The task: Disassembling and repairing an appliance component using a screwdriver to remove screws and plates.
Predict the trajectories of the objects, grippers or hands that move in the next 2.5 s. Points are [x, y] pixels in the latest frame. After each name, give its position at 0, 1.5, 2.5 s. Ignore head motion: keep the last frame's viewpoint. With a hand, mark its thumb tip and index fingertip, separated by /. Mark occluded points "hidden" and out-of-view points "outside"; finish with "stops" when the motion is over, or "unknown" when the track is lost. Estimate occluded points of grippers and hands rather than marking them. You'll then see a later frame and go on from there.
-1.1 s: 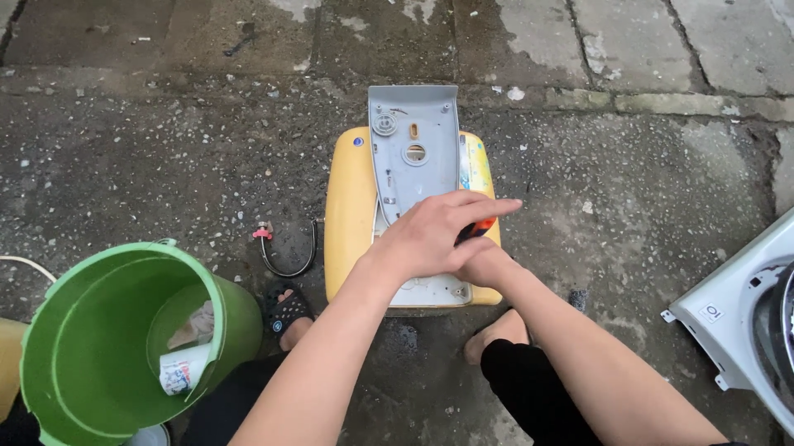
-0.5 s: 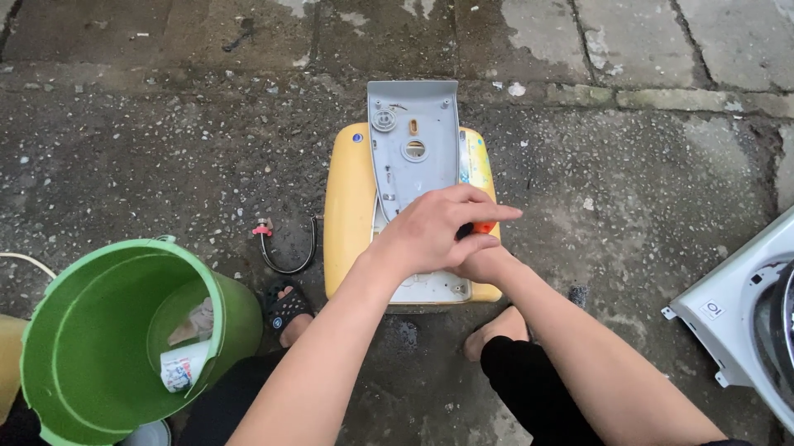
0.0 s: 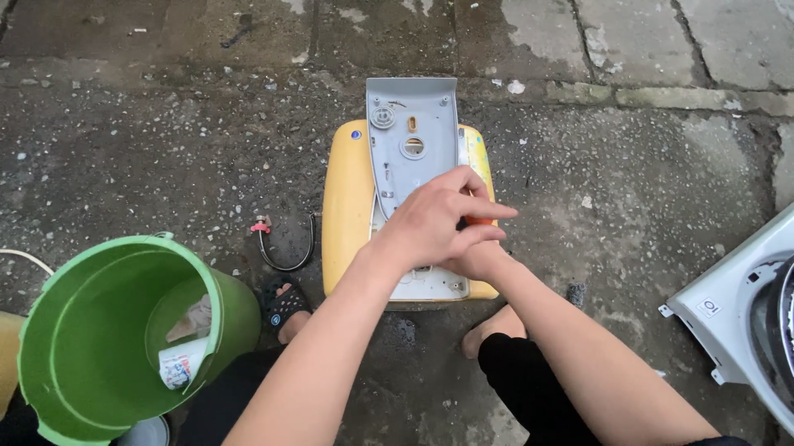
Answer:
left hand: [498, 235]/[510, 215] [484, 221]/[501, 200] [493, 232]/[505, 208]

